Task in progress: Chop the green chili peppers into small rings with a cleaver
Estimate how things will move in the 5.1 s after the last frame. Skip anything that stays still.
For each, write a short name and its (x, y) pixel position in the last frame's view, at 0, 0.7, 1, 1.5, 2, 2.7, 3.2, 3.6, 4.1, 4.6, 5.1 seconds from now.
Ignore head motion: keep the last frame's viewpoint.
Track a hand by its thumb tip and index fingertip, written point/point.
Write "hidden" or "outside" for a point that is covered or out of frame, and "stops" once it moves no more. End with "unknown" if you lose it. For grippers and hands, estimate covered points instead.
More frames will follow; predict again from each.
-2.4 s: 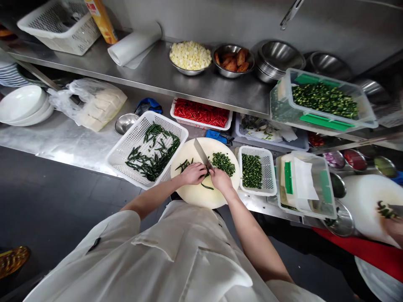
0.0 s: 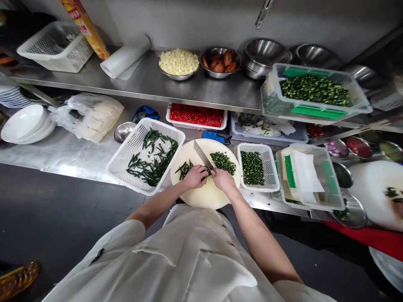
steel cleaver: (203, 157) (210, 160) (216, 158) (218, 157) (208, 152) (204, 155) (217, 154) (209, 160) (202, 157) stops
bunch of green chili peppers: (184, 169) (189, 165) (205, 169) (207, 168) (207, 172) (206, 173) (195, 170) (206, 172) stops
left hand: (207, 177)/(208, 176) (195, 168)/(191, 159) (210, 175)/(206, 160) (213, 174)/(212, 163) (213, 177)/(215, 171) (210, 177)/(210, 173) (215, 172)/(216, 171) (210, 177)/(209, 173) (208, 179)/(208, 176) stops
right hand: (212, 171)/(213, 174) (219, 173)/(219, 177) (225, 172)/(224, 174) (226, 172)/(225, 175) (217, 164)/(217, 166) (216, 170)/(216, 172) (225, 169)/(226, 173) (221, 174)/(220, 177) (214, 172)/(215, 174) (213, 174)/(213, 175) (212, 175)/(213, 177)

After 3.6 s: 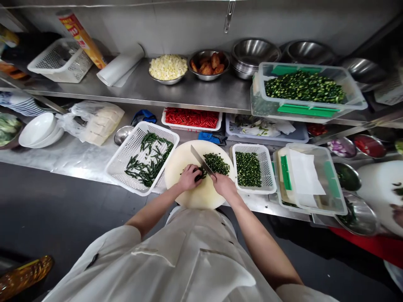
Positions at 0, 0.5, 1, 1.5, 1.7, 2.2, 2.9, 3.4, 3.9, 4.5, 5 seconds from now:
steel cleaver: (201, 162) (195, 159) (194, 160) (193, 162) (193, 162) (194, 164) (204, 157) (192, 165) (187, 164) (188, 163) (198, 162)
bunch of green chili peppers: (200, 174) (200, 174) (199, 174) (199, 176) (200, 176) (198, 178) (189, 176) (195, 177) (193, 179) (193, 180) (202, 174)
left hand: (202, 179)/(202, 175) (201, 181)/(201, 178) (199, 181)/(199, 178) (198, 182)/(198, 179) (198, 182)/(199, 179) (196, 183)/(197, 181) (206, 191)/(206, 188) (195, 185)/(195, 183) (194, 185)/(195, 183) (192, 185)/(193, 185) (201, 181)/(202, 181)
right hand: (212, 176)/(213, 179) (206, 174)/(208, 176) (204, 176)/(206, 177) (203, 177)/(205, 179) (204, 178)/(206, 179) (201, 179)/(203, 181) (209, 173)/(210, 176) (202, 182)/(203, 183) (197, 179)/(199, 181) (197, 179)/(198, 182) (208, 178)/(209, 180)

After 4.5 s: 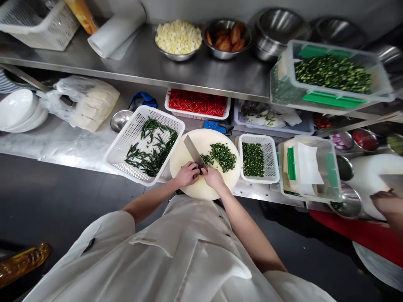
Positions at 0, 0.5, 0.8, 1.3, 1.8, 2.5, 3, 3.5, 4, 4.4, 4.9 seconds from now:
steel cleaver: (195, 153) (205, 152) (201, 151) (197, 151) (195, 152) (191, 153) (190, 155) (195, 152) (211, 146) (210, 150) (194, 160)
bunch of green chili peppers: (199, 169) (209, 164) (207, 166) (203, 167) (201, 170) (198, 171) (196, 173) (201, 171) (205, 172) (200, 173) (202, 175)
left hand: (198, 175)/(199, 175) (208, 171)/(208, 171) (206, 174)/(208, 172) (203, 174)/(204, 173) (199, 176)/(202, 175) (196, 176)/(198, 176) (192, 178)/(196, 177) (201, 179)/(202, 177) (208, 180)/(208, 176) (207, 184)/(208, 183) (201, 181)/(202, 180)
right hand: (204, 169)/(204, 172) (216, 168)/(216, 169) (212, 166)/(212, 168) (208, 167)/(209, 169) (205, 168)/(206, 170) (201, 169)/(202, 172) (201, 170)/(202, 173) (203, 167)/(204, 171) (215, 163)/(214, 169) (216, 168)/(215, 172) (207, 177)/(207, 179)

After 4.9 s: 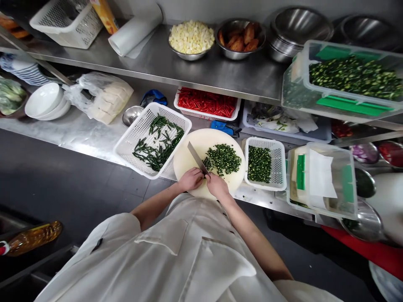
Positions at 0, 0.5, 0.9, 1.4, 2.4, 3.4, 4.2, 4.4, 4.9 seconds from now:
steel cleaver: (197, 159) (195, 160) (216, 168) (215, 175) (213, 189) (220, 170) (214, 174) (215, 175) (258, 167)
left hand: (203, 180)/(204, 180) (200, 183)/(201, 182) (195, 185)/(197, 186) (214, 152)/(217, 152) (212, 151)/(215, 149) (204, 161)/(205, 160) (199, 168)/(201, 167) (200, 168)/(201, 167) (239, 155)/(239, 148)
right hand: (208, 177)/(209, 179) (204, 177)/(204, 180) (216, 185)/(214, 192) unknown

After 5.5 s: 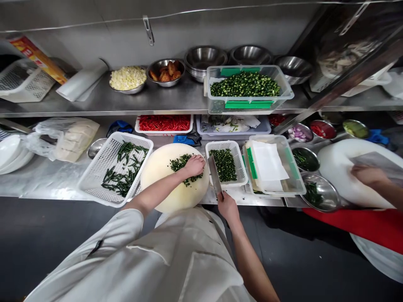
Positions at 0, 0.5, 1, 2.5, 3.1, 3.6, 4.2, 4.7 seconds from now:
steel cleaver: (215, 176) (215, 177) (217, 174) (207, 178) (213, 177) (209, 178) (205, 180) (199, 183)
pile of chopped green chili rings: (186, 168) (186, 168) (183, 165) (187, 169) (199, 158) (223, 165) stops
left hand: (202, 169)/(204, 168) (201, 168)/(203, 167) (205, 171)/(206, 171) (202, 174)/(201, 163) (211, 156)/(209, 147) (194, 159)/(198, 155) (177, 163)/(179, 162) (185, 173)/(188, 171)
right hand: (220, 194)/(218, 196) (219, 194)/(216, 196) (222, 191)/(220, 194) (209, 191)/(213, 197) (216, 187)/(219, 192) unknown

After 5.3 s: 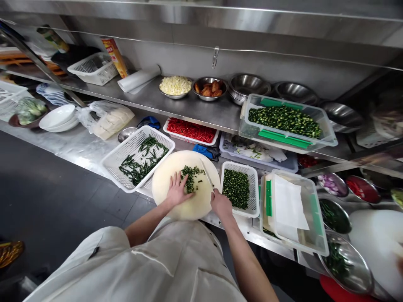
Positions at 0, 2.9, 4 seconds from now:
steel cleaver: (208, 176) (212, 186) (215, 184)
left hand: (193, 194)/(186, 175) (154, 143)/(151, 138) (151, 172)/(159, 160)
right hand: (213, 194)/(213, 194) (208, 200)/(208, 208) (211, 200)/(211, 202)

